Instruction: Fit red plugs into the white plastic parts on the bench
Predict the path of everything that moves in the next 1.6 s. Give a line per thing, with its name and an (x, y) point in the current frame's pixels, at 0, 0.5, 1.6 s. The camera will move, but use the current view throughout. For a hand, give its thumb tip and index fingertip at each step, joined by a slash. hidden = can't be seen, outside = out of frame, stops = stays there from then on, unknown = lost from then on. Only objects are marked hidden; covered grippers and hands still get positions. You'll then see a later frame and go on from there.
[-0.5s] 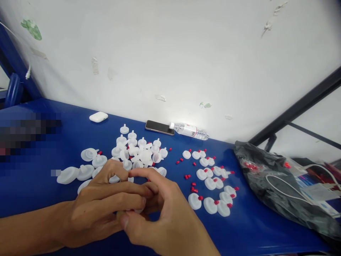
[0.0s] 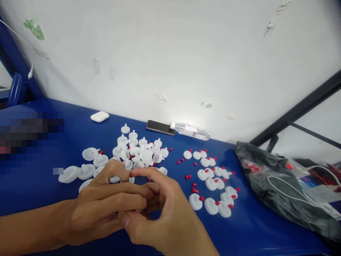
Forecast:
right hand: (112, 237)/(119, 179) (121, 220)/(123, 177) (159, 176)/(153, 182)

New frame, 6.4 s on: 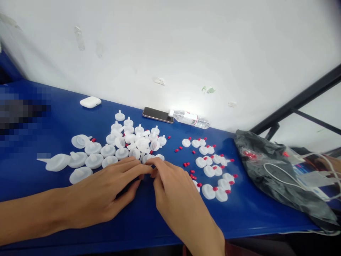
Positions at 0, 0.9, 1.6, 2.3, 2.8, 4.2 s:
left hand: (136, 179)/(155, 174) (123, 180)/(148, 172) (121, 185)/(152, 178) (121, 185)/(156, 178) (133, 176)/(154, 167) (133, 193)/(149, 166)
right hand: (161, 175)/(145, 173) (204, 181)/(201, 180) (199, 171)/(193, 175) (199, 177)/(194, 177) (200, 178)/(194, 178) (131, 186)/(129, 188)

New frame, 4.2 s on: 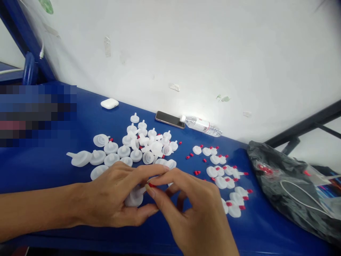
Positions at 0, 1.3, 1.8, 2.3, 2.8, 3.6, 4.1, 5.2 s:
white plastic nozzle cap: (135, 197) (153, 180) (156, 184) (159, 181) (223, 176) (212, 186) (212, 186) hidden
small red plug: (151, 185) hidden (148, 194) (152, 188) (184, 186) (218, 183) (218, 183) hidden
left hand: (150, 196)/(169, 172) (158, 185)/(166, 173) (151, 183)/(163, 174) (149, 182)/(164, 175) (152, 184)/(175, 173) (150, 183)/(168, 186) (152, 184)/(170, 188) (149, 182)/(175, 169)
right hand: (151, 189)/(150, 191) (160, 188)/(160, 192) (134, 217)/(141, 153) unknown

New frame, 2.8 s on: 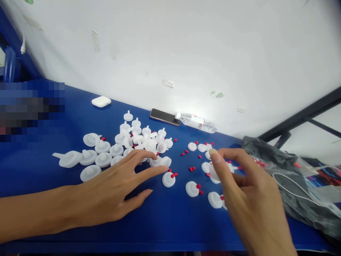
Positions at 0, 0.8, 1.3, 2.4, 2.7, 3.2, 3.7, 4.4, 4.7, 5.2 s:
white plastic nozzle cap: (215, 171) (206, 182) (206, 182) hidden hidden hidden hidden hidden hidden hidden
white plastic nozzle cap: (166, 162) (166, 162) (166, 162) (170, 161) (158, 167) (148, 181) (147, 182) (148, 187) stops
small red plug: (177, 183) (212, 178) (212, 178) hidden hidden hidden hidden hidden hidden hidden
left hand: (146, 182)/(169, 171) (144, 182)/(162, 183) (145, 182)/(164, 186) (141, 180)/(168, 166) (139, 183)/(165, 161) (138, 177)/(162, 178) (138, 178)/(160, 183) (139, 183)/(159, 188) stops
right hand: (209, 153)/(209, 161) (213, 170)/(208, 172) (218, 161)/(213, 158) (169, 165)/(169, 155) (157, 174)/(160, 162) (162, 174)/(163, 156) (180, 166)/(174, 162) (180, 167)/(173, 164) (179, 166)/(174, 171) (181, 166)/(177, 170)

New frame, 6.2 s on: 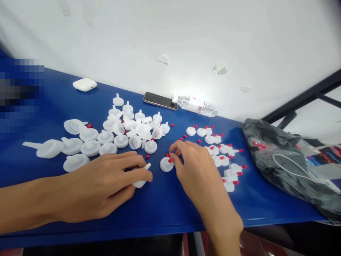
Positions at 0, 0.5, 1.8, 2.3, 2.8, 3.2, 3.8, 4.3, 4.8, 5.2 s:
white plastic nozzle cap: (167, 164) (161, 166) (158, 173) stops
small red plug: (170, 160) (164, 162) (160, 169) stops
right hand: (176, 152)/(170, 154) (170, 154)/(163, 157) (181, 158)/(173, 163) (186, 160)/(175, 158) (192, 168)/(181, 159) (191, 167)/(181, 158) (187, 166)/(180, 159) (177, 163)/(170, 160) (176, 158)/(172, 165) (160, 172)/(162, 166)

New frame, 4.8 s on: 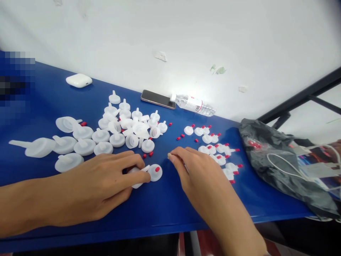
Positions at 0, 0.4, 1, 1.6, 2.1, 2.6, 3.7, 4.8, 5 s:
white plastic nozzle cap: (155, 172) (155, 172) (155, 165) (154, 161) (154, 162) (152, 162) hidden (148, 149) (177, 144)
white plastic nozzle cap: (136, 178) (137, 178) (136, 178) (136, 178) (136, 178) (136, 178) (137, 178) (130, 157) (130, 159)
small red plug: (157, 169) (157, 169) (157, 160) (156, 157) (156, 157) (153, 159) (151, 153) (166, 149) (195, 144)
left hand: (128, 176)/(152, 181) (128, 176)/(150, 183) (129, 176)/(149, 184) (131, 175)/(149, 183) (129, 176)/(149, 184) (130, 177)/(148, 183) (134, 176)/(147, 181) (124, 167)/(145, 152) (124, 163)/(145, 157)
right hand: (173, 157)/(169, 165) (157, 171)/(159, 166) (164, 170)/(157, 163) (167, 166)/(159, 166) (166, 162)/(155, 158) (161, 167)/(149, 160) (151, 155)/(147, 159) (157, 139)/(167, 168) (184, 135)/(197, 165)

